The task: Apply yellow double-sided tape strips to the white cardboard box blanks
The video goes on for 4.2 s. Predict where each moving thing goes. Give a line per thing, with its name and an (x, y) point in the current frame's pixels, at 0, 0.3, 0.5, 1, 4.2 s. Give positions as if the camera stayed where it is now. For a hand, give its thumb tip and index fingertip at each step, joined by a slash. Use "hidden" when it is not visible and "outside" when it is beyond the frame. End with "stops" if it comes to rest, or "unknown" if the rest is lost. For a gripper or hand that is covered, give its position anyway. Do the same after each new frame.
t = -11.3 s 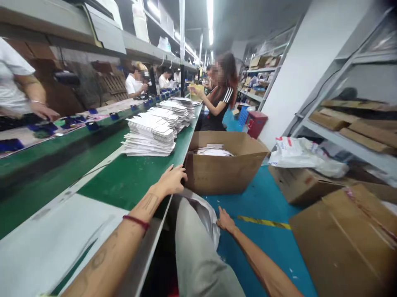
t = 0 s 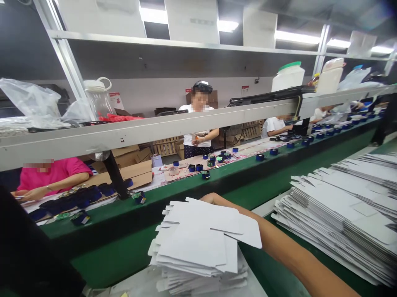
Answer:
stack of white box blanks: hidden hidden (198, 235) (198, 238) outside

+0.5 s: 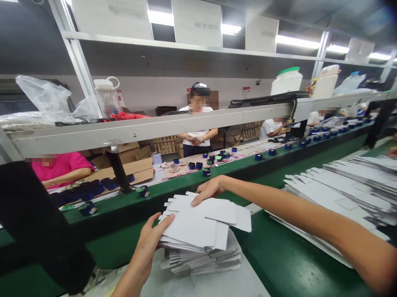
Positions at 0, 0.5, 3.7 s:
stack of white box blanks: (198, 223) (198, 224) outside
left hand: (173, 210)/(164, 211) (175, 217)/(169, 212) outside/(139, 291)
right hand: (189, 202)/(196, 206) (189, 214)/(194, 209) unknown

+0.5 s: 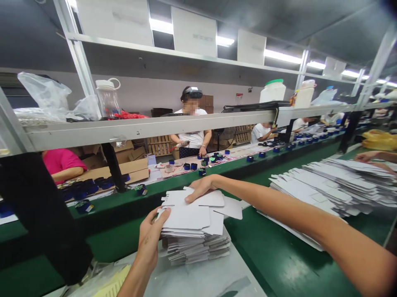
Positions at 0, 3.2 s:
stack of white box blanks: (192, 214) outside
left hand: (172, 207)/(166, 205) outside/(137, 277)

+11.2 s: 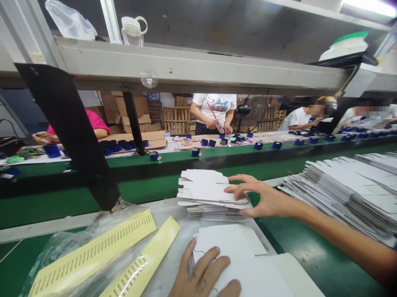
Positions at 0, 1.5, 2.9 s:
narrow yellow sticker strip: (146, 262) (146, 262) (196, 255)
right hand: (241, 208)/(239, 202) outside/(238, 252) (222, 279)/(204, 277)

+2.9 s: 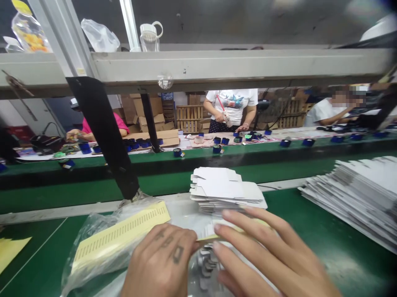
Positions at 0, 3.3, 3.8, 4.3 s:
narrow yellow sticker strip: (208, 238) (263, 252) (224, 264) outside
right hand: (232, 261)/(215, 256) (278, 239)/(266, 233) (236, 260)/(226, 258) (243, 216)/(244, 228)

